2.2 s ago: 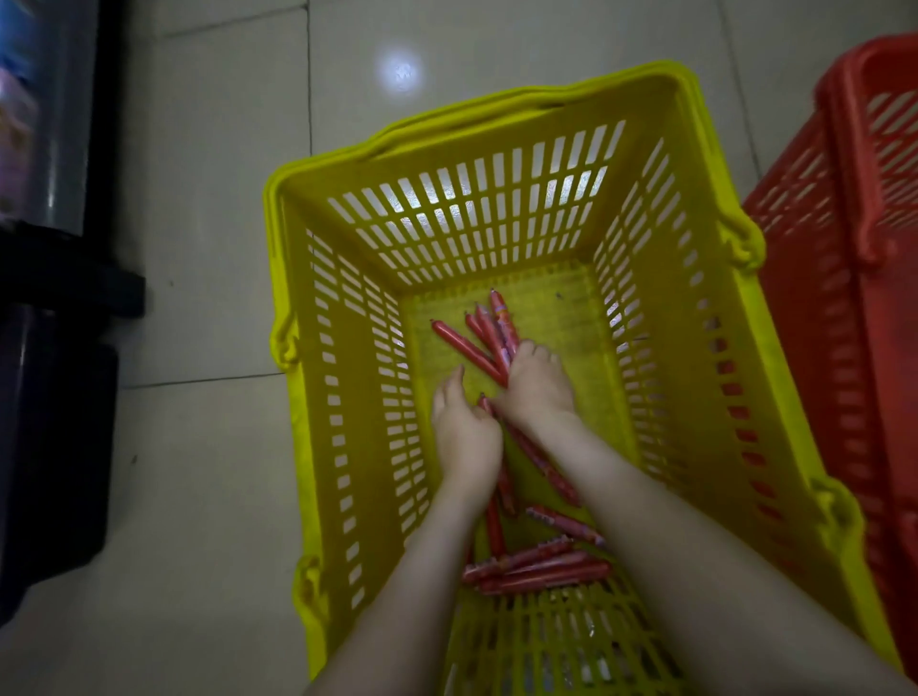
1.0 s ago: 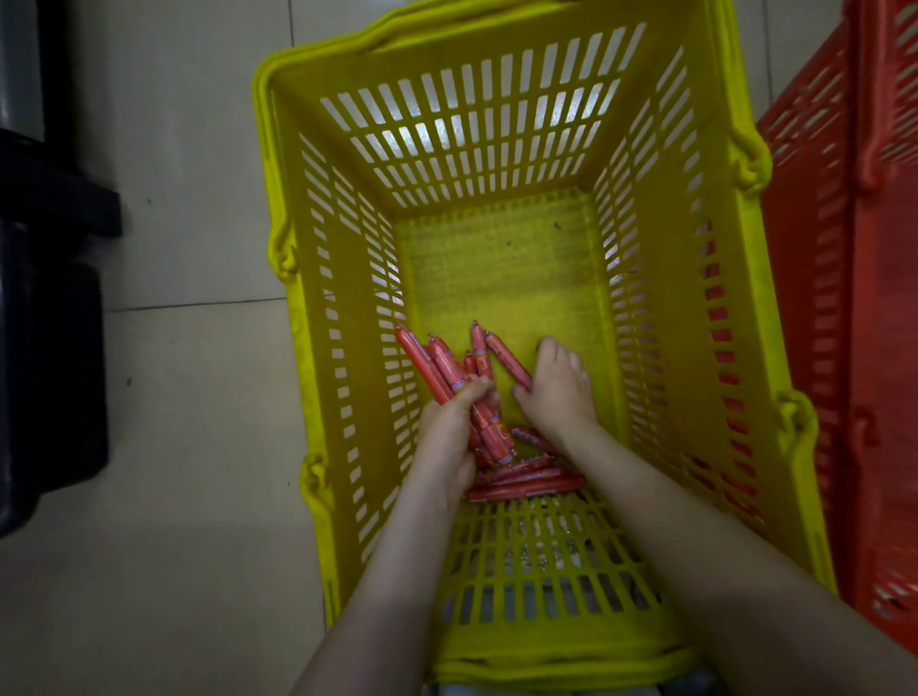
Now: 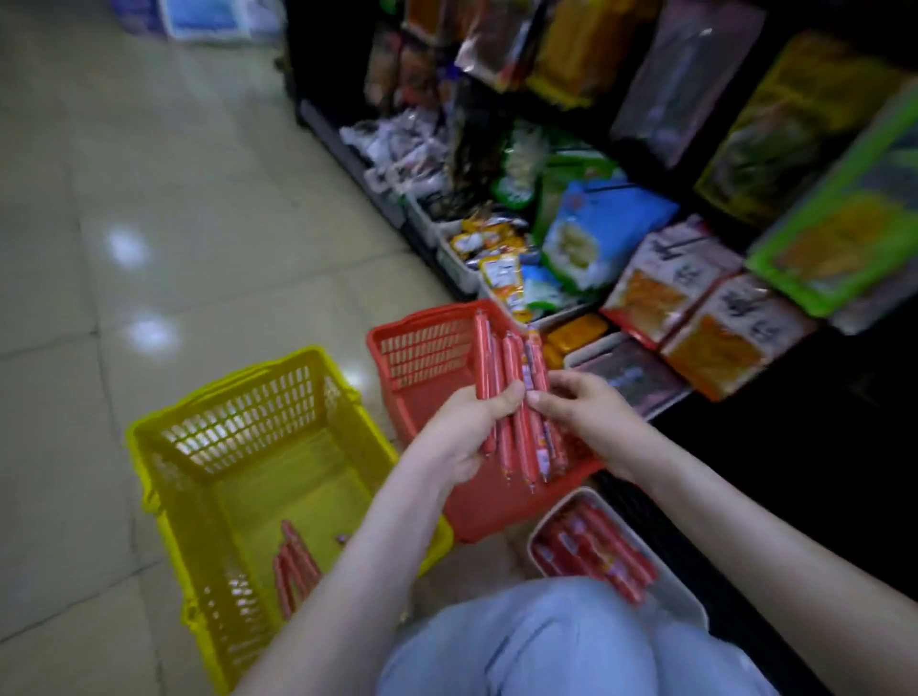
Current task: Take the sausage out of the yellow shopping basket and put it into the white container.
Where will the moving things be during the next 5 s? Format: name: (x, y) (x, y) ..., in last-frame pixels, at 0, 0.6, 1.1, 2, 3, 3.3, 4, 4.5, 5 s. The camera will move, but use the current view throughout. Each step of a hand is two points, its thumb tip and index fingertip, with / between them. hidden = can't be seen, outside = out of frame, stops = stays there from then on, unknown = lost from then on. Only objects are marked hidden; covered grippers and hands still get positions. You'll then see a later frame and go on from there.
bunch of thin red sausages: (516, 402) outside outside outside outside outside outside stops
left hand: (538, 392)/(549, 391) outside outside outside outside outside outside outside outside
right hand: (535, 401)/(528, 390) outside outside outside outside outside outside outside outside

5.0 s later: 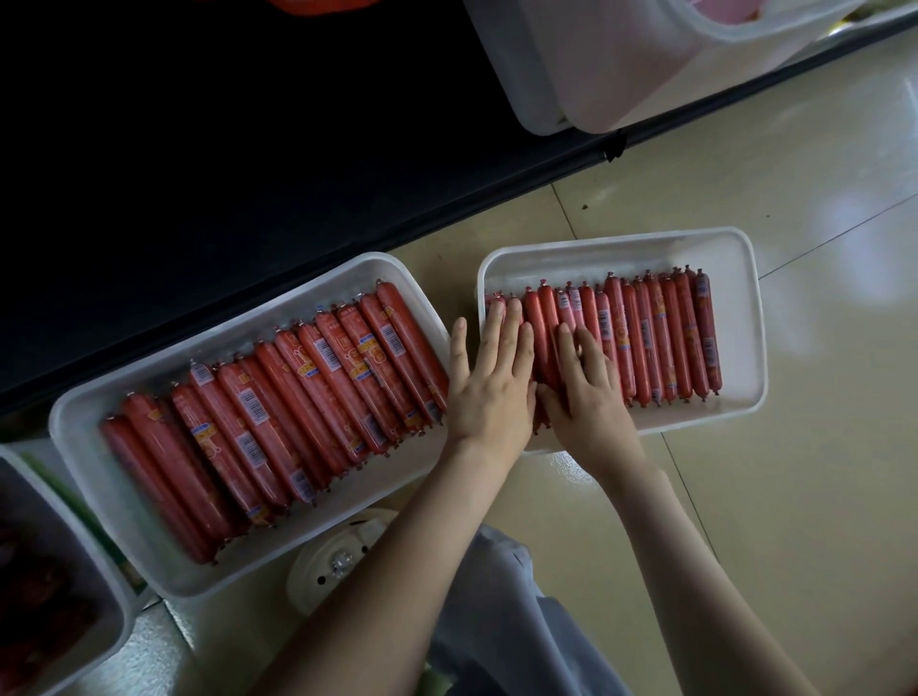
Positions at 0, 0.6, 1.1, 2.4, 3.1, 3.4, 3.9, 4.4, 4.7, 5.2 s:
left hand: (534, 373)/(525, 313) (309, 400)/(302, 310) unknown
right hand: (541, 380)/(568, 326) (431, 383)/(435, 283) unknown

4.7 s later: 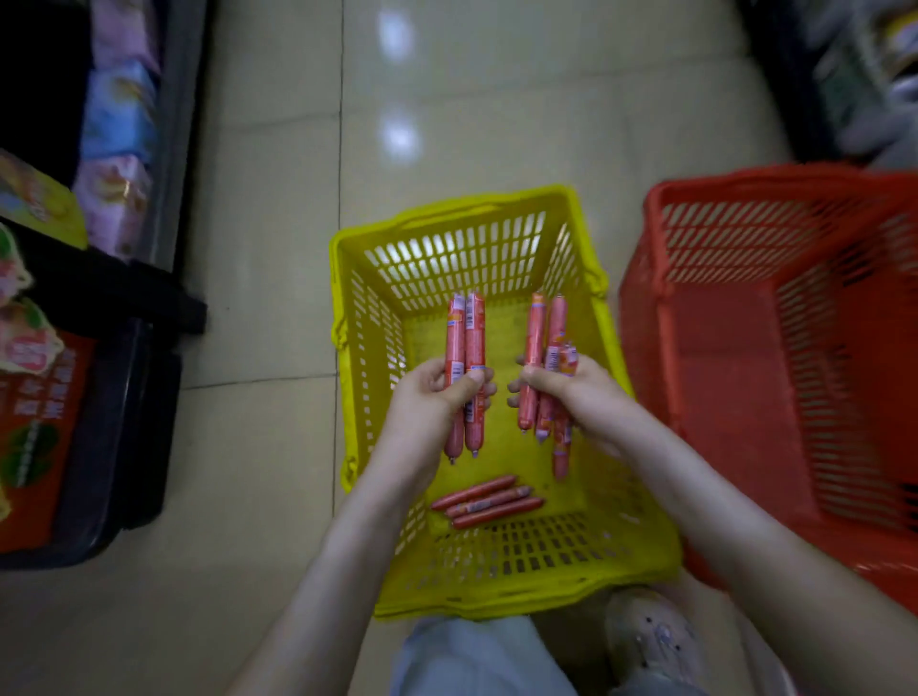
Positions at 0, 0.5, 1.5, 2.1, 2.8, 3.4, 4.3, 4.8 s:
bunch of thin red sausages: (509, 376) hidden hidden outside outside outside outside outside

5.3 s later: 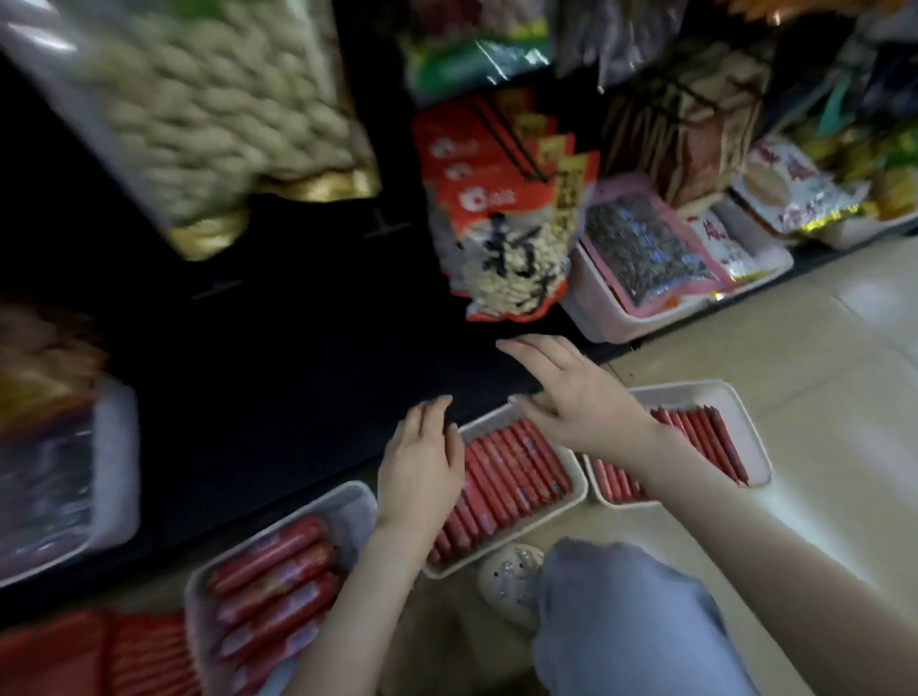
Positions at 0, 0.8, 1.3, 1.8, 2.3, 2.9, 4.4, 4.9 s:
bunch of three thin red sausages: hidden outside outside outside outside hidden (606, 384) (709, 425)
left hand: (443, 433)/(438, 402) outside outside outside outside unknown
right hand: (501, 400)/(492, 345) outside outside outside outside unknown

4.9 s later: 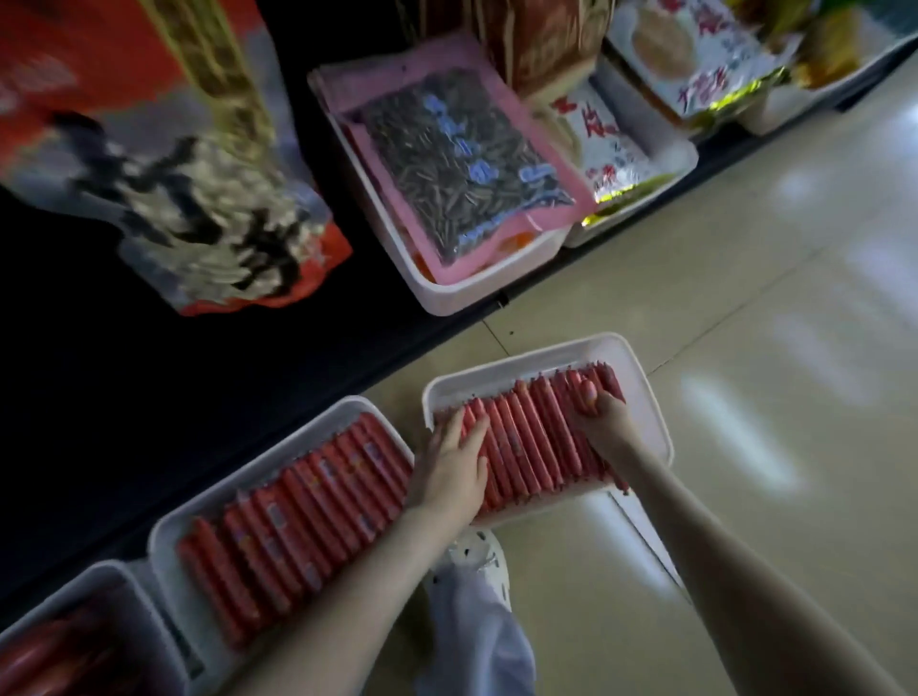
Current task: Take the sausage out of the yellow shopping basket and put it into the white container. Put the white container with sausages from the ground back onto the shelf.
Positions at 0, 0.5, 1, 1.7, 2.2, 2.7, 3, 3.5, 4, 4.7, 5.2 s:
bunch of three thin red sausages: (597, 409) (569, 408) (571, 412) hidden hidden hidden hidden hidden hidden hidden hidden
white container of thick sausages: (86, 643) (86, 643) (86, 643) (86, 643) (86, 643) outside outside outside outside outside outside
left hand: (482, 444)/(484, 400) (536, 436)/(530, 393) (546, 428)/(540, 386) (189, 594)/(154, 550) outside outside outside outside outside outside outside
right hand: (564, 412)/(568, 411) (562, 412)/(579, 377) (566, 426)/(582, 387) (202, 548)/(194, 477) (121, 628)/(87, 562) (116, 685)/(132, 620) outside/(5, 693) outside/(35, 693) outside outside outside

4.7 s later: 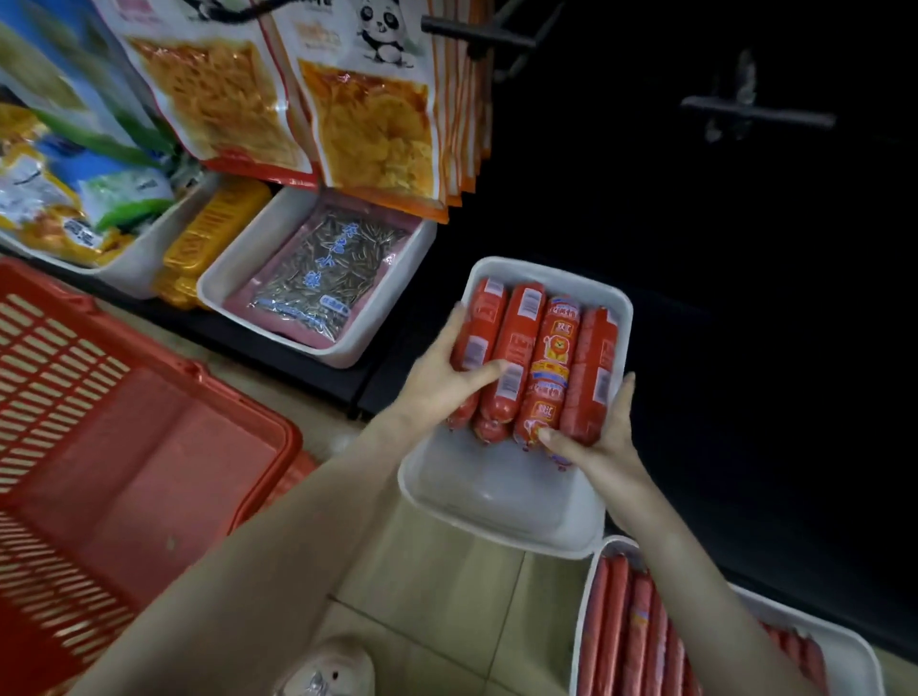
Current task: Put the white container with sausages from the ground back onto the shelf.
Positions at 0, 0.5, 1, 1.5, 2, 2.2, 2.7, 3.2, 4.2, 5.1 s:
white container of thick sausages: (519, 405) (512, 376) (487, 325) stops
white container of medium sausages: (717, 639) (717, 639) (717, 639) (717, 639) outside outside outside outside (760, 498) (714, 415)
left hand: (510, 365)/(464, 302) (414, 492)/(447, 395) (480, 457)/(480, 371) (663, 657)/(656, 571) outside/(595, 616) (632, 685)/(610, 583) outside/(597, 646) outside/(661, 670) (725, 579)/(693, 457) outside/(857, 579)
right hand: (529, 435)/(624, 365) (493, 503)/(560, 406) (508, 462)/(560, 357) outside/(744, 681) outside outside outside outside (762, 596)/(817, 509) (821, 684)/outside

